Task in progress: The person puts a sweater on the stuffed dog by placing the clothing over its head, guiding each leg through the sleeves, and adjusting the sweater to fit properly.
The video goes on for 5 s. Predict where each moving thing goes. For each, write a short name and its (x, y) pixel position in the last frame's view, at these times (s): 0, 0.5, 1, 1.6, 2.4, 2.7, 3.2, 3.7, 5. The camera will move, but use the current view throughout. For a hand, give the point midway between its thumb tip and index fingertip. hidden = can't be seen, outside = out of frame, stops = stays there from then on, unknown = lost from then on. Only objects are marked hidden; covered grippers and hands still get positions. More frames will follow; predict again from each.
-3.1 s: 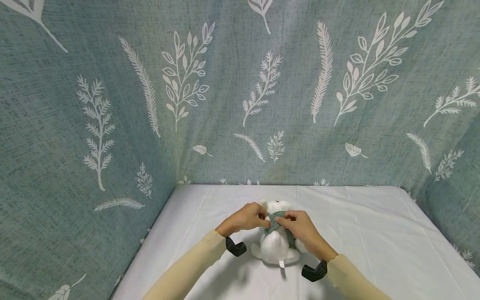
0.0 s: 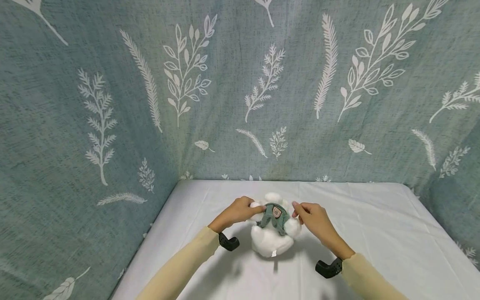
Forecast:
white stuffed dog: (273, 228) (272, 228) (271, 227) (275, 203) (277, 210) (276, 213) (276, 215) (274, 216) (278, 221)
small green sweater: (275, 216) (273, 215) (271, 217) (274, 213) (275, 226) (274, 231) (273, 233) (272, 233) (278, 233)
left hand: (253, 210) (252, 213) (251, 212) (260, 208) (261, 217) (262, 219) (262, 220) (252, 203) (282, 205)
right hand: (285, 210) (282, 222) (278, 219) (278, 211) (281, 216) (280, 219) (280, 221) (282, 223) (287, 224)

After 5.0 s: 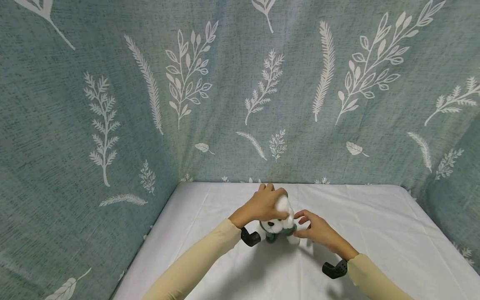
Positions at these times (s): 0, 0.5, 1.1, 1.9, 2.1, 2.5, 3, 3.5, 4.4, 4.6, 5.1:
left hand: (281, 205) (283, 204) (279, 207) (275, 208) (275, 205) (273, 207) stops
right hand: (286, 225) (286, 225) (286, 224) (285, 216) (283, 215) (283, 216) (287, 220) (295, 223) (289, 217) (279, 215) (275, 214)

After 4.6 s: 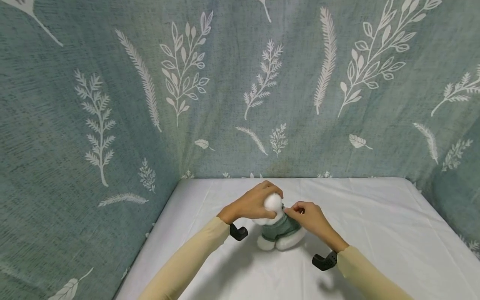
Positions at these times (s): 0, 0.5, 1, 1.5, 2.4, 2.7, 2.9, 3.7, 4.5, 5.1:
left hand: (272, 205) (273, 205) (272, 204) (272, 204) (272, 204) (271, 204) (271, 204) (273, 203) (258, 205) (262, 211)
right hand: (281, 212) (276, 211) (282, 218) (293, 230) (292, 216) (297, 220) (295, 220) (296, 237) (271, 230) (274, 230)

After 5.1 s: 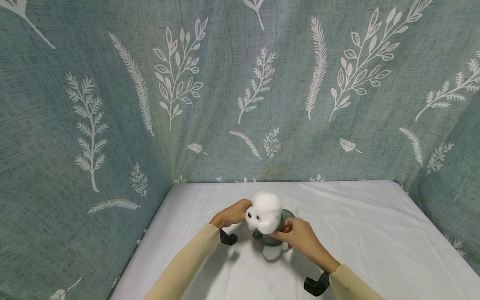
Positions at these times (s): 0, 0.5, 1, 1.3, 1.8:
white stuffed dog: (270, 224) (274, 213) (281, 214) (279, 218) (280, 218)
left hand: (256, 214) (263, 212) (266, 212) (267, 216) (267, 216)
right hand: (268, 233) (277, 215) (283, 213) stops

